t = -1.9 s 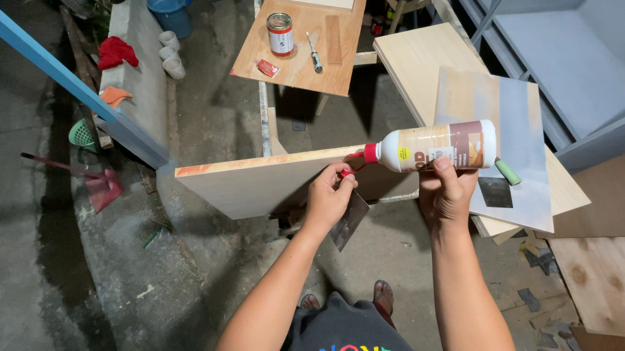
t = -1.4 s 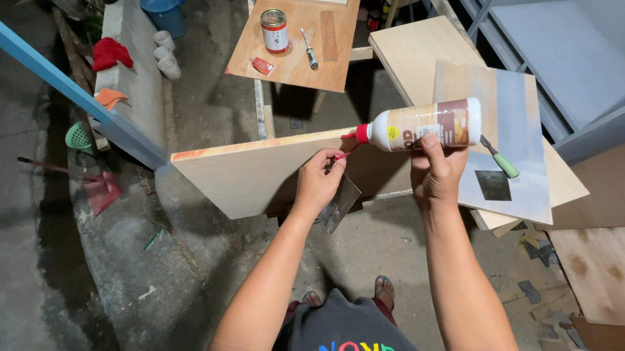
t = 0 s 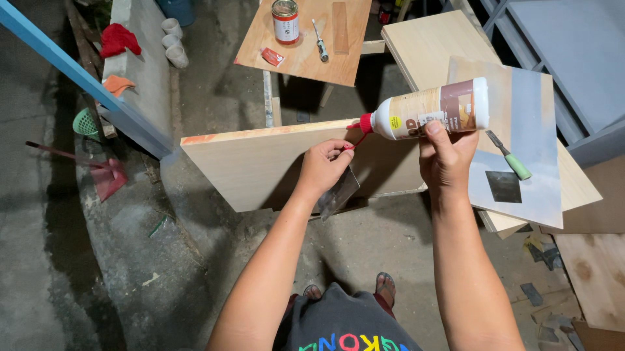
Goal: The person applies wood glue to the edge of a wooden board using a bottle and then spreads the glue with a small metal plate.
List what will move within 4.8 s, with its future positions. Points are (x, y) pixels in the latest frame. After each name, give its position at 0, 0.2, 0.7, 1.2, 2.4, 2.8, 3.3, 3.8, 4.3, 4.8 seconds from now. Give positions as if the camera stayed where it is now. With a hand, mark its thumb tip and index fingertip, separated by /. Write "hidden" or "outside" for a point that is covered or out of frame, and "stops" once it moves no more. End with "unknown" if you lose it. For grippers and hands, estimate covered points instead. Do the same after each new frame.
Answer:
right hand: (427, 119)/(458, 96) (426, 119)/(457, 98) (424, 119)/(450, 101) (423, 120)/(450, 107) (426, 110)/(451, 102) (427, 114)/(451, 104) (422, 117)/(449, 104) (423, 117)/(450, 103) (423, 118)/(448, 106) (422, 113)/(447, 99)

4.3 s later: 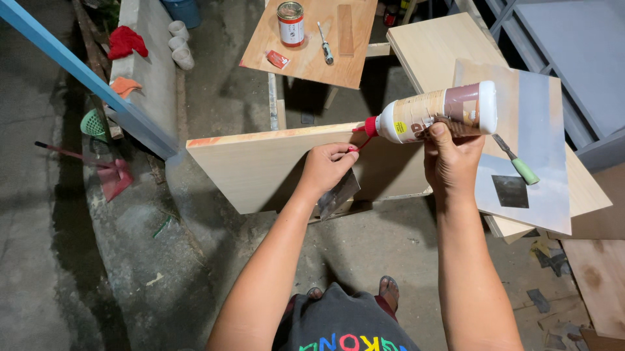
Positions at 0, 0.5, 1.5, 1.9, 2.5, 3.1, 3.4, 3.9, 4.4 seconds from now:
white wood glue bottle with red nozzle: (433, 113) (433, 111) (433, 110) (438, 110) (435, 108) (435, 107) (442, 112) (450, 122) (481, 160)
small dark metal plate: (339, 194) (339, 193) (338, 194) (338, 195) (338, 193) (338, 193) (337, 193) (309, 218) (352, 238)
left hand: (356, 155)/(358, 146) (357, 154)/(358, 146) (357, 155)/(358, 146) (358, 155)/(358, 145) (357, 155)/(359, 146) (357, 155)/(359, 144) (357, 155)/(359, 143) (313, 189)/(325, 196) (360, 208)/(367, 212)
right hand: (430, 120)/(455, 108) (429, 116)/(455, 101) (431, 119)/(455, 107) (434, 116)/(459, 107) (433, 113)/(459, 101) (432, 111)/(460, 97) (445, 117)/(468, 107) (463, 120)/(462, 116) (511, 158)/(482, 154)

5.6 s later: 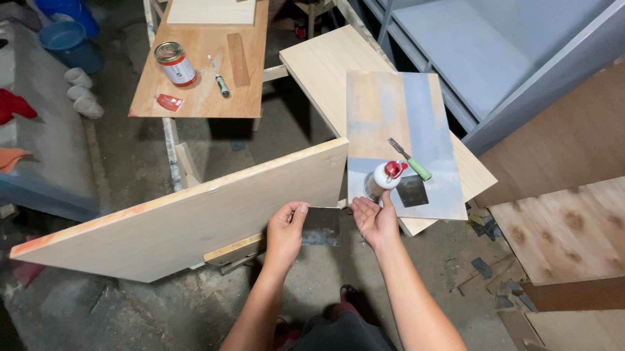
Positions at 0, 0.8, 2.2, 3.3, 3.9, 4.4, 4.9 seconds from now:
small dark metal plate: (318, 226) (254, 149) (240, 149) (196, 167) (187, 154) (207, 156) (226, 154)
left hand: (303, 204)/(309, 203) (162, 214)/(158, 203) (199, 195)/(188, 180) (200, 197)/(186, 184) stops
right hand: (388, 190)/(361, 198) (268, 155)/(266, 144) (250, 154)/(247, 141) (216, 164)/(201, 154) (212, 152)/(188, 132) (228, 155)/(211, 137) (248, 154)/(241, 142)

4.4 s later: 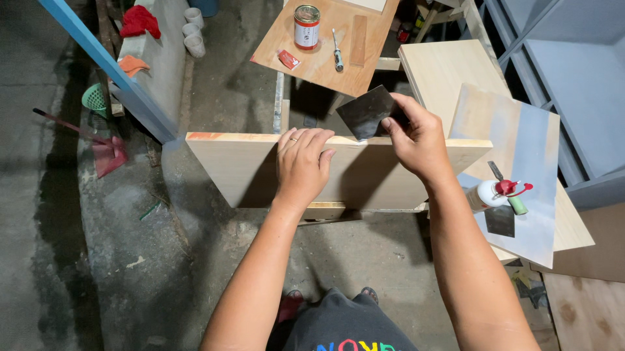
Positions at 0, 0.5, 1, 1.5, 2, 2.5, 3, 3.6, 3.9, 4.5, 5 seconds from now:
small dark metal plate: (368, 113) (379, 118) (388, 133) (384, 125) (383, 122) (371, 122) (356, 122) (357, 122) (356, 119) (363, 123) (350, 127)
left hand: (335, 149)/(333, 132) (335, 152)/(332, 134) (333, 150)/(332, 132) (333, 150)/(332, 131) (333, 150)/(331, 132) (334, 151)/(331, 133) (335, 151)/(330, 135) (336, 149)/(332, 134) (336, 151)/(331, 133) (346, 138)/(344, 111) (334, 141)/(333, 127)
right hand: (387, 118)/(383, 97) (400, 124)/(401, 111) (396, 135)/(399, 134) (395, 130)/(397, 123) (393, 130)/(396, 121) (387, 129)/(387, 120) (376, 129)/(372, 115) (377, 126)/(372, 111) (377, 125)/(371, 112) (500, 204)/(504, 200) (459, 198)/(503, 202)

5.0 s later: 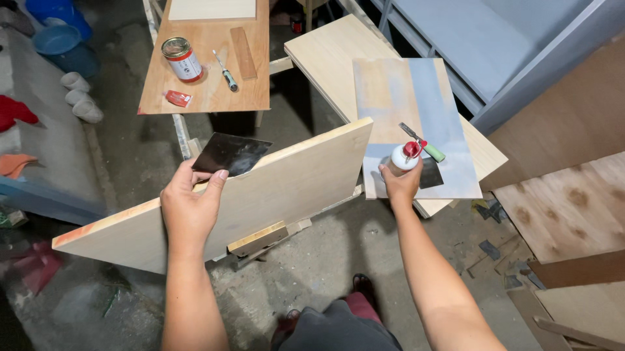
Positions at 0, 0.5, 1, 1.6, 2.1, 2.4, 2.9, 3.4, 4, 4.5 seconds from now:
white wood glue bottle with red nozzle: (400, 163) (376, 185) (313, 223) (295, 236) (301, 225) (279, 243) (318, 192) (320, 172) stops
small dark metal plate: (231, 155) (234, 150) (237, 147) (233, 148) (226, 152) (231, 149) (237, 145) (243, 143) stops
left hand: (223, 175)/(213, 163) (223, 170)/(215, 162) (225, 169)/(217, 166) (221, 169)/(218, 162) (213, 171)/(203, 150) (214, 170)/(205, 152) (229, 163)/(227, 147) (228, 161)/(227, 160) (229, 159)/(224, 163) (227, 159)/(223, 164)
right hand: (381, 167)/(418, 155) (380, 192)/(366, 166) (315, 246)/(313, 206) (312, 265)/(299, 229) (309, 254)/(311, 213) (300, 266)/(294, 224) (339, 210)/(345, 174) (336, 187)/(353, 152) (333, 185)/(354, 148) (337, 182)/(358, 145)

